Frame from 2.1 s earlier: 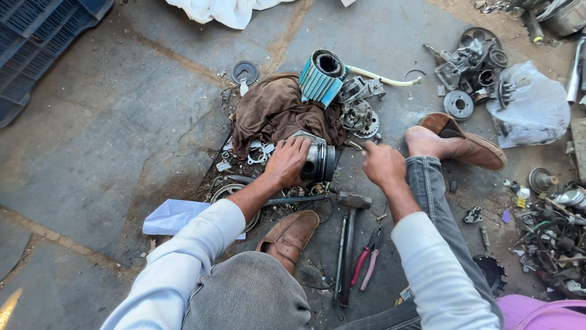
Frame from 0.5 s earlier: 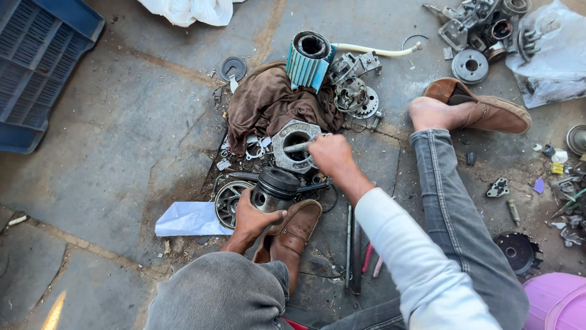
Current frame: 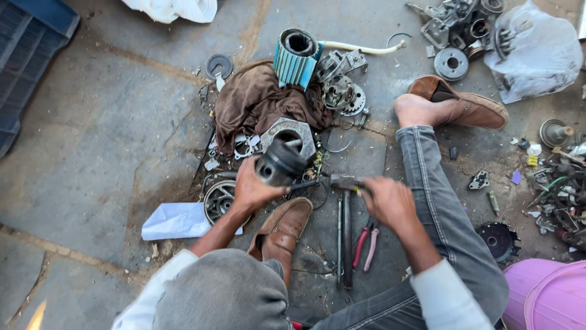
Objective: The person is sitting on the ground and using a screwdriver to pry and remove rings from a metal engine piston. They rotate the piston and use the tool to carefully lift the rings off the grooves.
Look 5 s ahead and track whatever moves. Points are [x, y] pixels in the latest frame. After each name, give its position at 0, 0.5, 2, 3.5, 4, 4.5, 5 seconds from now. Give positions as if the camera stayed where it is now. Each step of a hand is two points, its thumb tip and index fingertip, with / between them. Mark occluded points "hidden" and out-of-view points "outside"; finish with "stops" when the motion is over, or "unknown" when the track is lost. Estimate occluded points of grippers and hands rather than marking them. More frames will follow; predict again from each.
grooved metal piston: [279, 164] [295, 157] [269, 135] [283, 154] stops
green and yellow screwdriver: [360, 189] [352, 213] [353, 212] [301, 156] [300, 152] [306, 154] [309, 153]
left hand: [286, 189]/[259, 156] [293, 183]/[275, 147] [270, 165]/[252, 118] [280, 179]/[272, 137] [275, 180]/[272, 136] [270, 182]/[277, 136] [285, 167]/[275, 136]
right hand: [360, 192]/[362, 182] [351, 213]/[355, 203] [352, 214]/[357, 204] [299, 157]/[308, 157] [299, 154]/[308, 155] [306, 153]/[315, 153] [307, 154]/[316, 152]

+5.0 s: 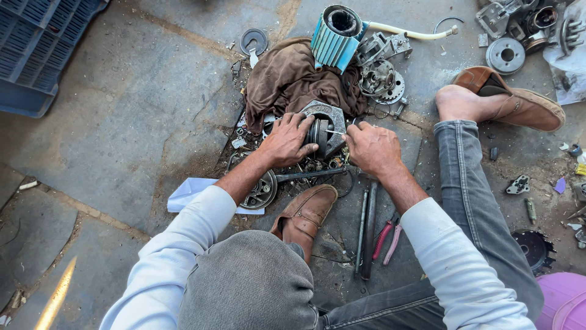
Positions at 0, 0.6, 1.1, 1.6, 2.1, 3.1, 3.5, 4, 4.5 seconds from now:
grooved metal piston: [316, 136] [316, 137] [316, 136] [317, 138] [312, 139] [314, 152] [312, 146] [317, 166] [318, 178]
green and yellow screwdriver: [344, 136] [336, 126] [336, 129] [336, 133] [349, 171] [338, 137] [355, 144] [354, 196] [350, 186]
left hand: [317, 148]/[310, 115] [317, 143]/[310, 117] [318, 141]/[308, 120] [298, 161]/[308, 115] [302, 161]/[302, 117] [300, 168]/[307, 130] [303, 169]/[302, 124] [323, 180]/[314, 155] [318, 184]/[319, 178]
right hand: [343, 136]/[352, 135] [334, 126]/[343, 124] [341, 130]/[347, 137] [342, 135]/[346, 149] [354, 175]/[346, 179] [348, 142]/[336, 134] [363, 153]/[350, 143] [364, 200]/[361, 190] [355, 191]/[352, 185]

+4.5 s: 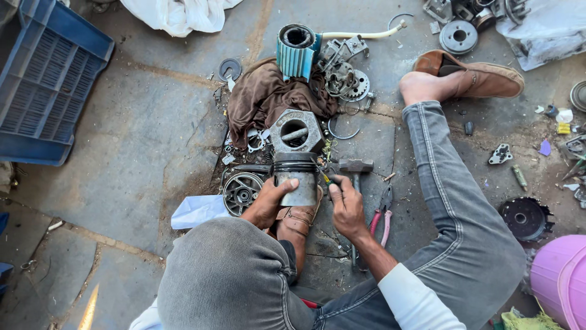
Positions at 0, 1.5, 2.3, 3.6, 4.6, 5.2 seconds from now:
grooved metal piston: [297, 178] [288, 179] [302, 147] [308, 150] stops
green and yellow screwdriver: [328, 181] [336, 186] [361, 183] [355, 190] [339, 167] [336, 167]
left hand: [295, 183]/[300, 178] [299, 199]/[267, 181] [305, 170]/[283, 140] [311, 177]/[293, 137] stops
right hand: [332, 185]/[330, 180] [327, 194]/[336, 184] [350, 187]/[356, 184] [347, 194]/[356, 199] [339, 168]/[337, 165] [340, 168]/[337, 163]

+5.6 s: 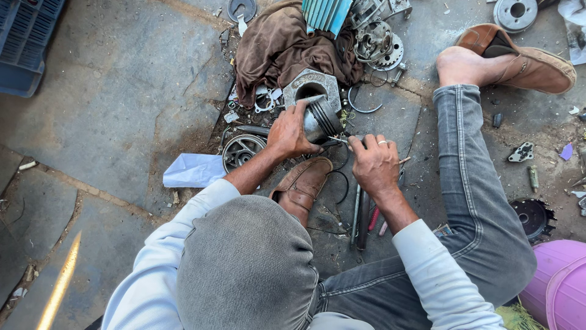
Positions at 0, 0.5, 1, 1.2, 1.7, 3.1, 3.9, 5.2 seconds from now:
grooved metal piston: [320, 122] [319, 123] [320, 123] [319, 123] [319, 120] [301, 136] [344, 183] [322, 170]
green and yellow screwdriver: [350, 143] [349, 141] [344, 140] [353, 117] [390, 167] [379, 169] [378, 191] [423, 153]
left hand: [319, 152]/[305, 103] [318, 152]/[306, 103] [316, 152]/[304, 105] [316, 152]/[302, 107] [319, 150]/[302, 101] [301, 137]/[299, 148] [329, 213]/[340, 160] [297, 204]/[282, 160]
right hand: [355, 146]/[352, 138] [350, 142]/[349, 137] [345, 137]/[344, 138] [360, 115]/[351, 119] [398, 166]/[398, 167] [373, 171]/[381, 166] [353, 218]/[359, 164] [406, 149]/[406, 153]

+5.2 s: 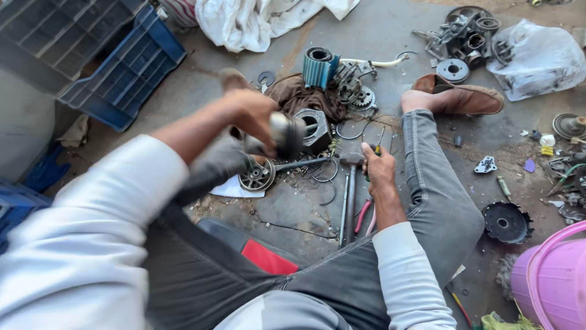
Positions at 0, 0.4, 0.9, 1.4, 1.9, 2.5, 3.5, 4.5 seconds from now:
grooved metal piston: [287, 136] [304, 167] [306, 144] [307, 139] [307, 139] [333, 142] [331, 143] [328, 140]
green and yellow screwdriver: [377, 151] [373, 144] [354, 148] [353, 150] [351, 150] [362, 143] [363, 139] [361, 137]
left hand: [267, 154]/[261, 131] [308, 169]/[298, 167] [308, 139]/[305, 151] [305, 144]/[304, 145] [304, 144]/[301, 145] [332, 152]/[324, 132] [322, 150]/[321, 137] [313, 143]/[323, 142]
right hand: [363, 148]/[365, 153] [359, 144]/[363, 151] [340, 148]/[346, 151] [339, 149]/[344, 151] [338, 149]/[342, 152] [358, 131]/[355, 150] [357, 131]/[350, 144] [357, 135]/[346, 135]

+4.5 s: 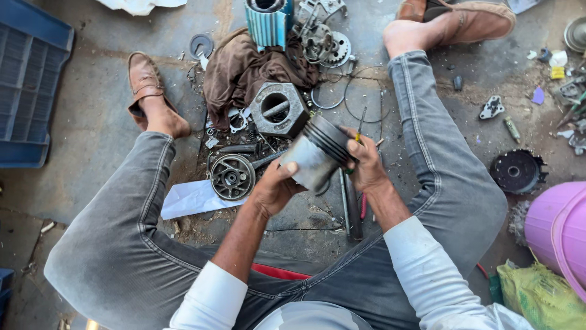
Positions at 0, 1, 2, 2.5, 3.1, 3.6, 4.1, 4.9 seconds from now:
grooved metal piston: [316, 154] [278, 106] [278, 106] [277, 111] [269, 110] [275, 104] stops
green and yellow screwdriver: [356, 140] [368, 132] [361, 133] [361, 133] [358, 132] [356, 135] stops
left hand: [299, 172]/[308, 151] [293, 124]/[256, 101] [291, 130]/[256, 105] [287, 137]/[253, 110] [289, 117]/[254, 125] [297, 114]/[256, 119] [296, 115]/[255, 123] [292, 122]/[255, 116]
right hand: [353, 146]/[335, 136] [346, 134]/[353, 126] [340, 138]/[348, 128] [340, 136]/[349, 125] [338, 135]/[347, 127] [335, 137]/[344, 130] stops

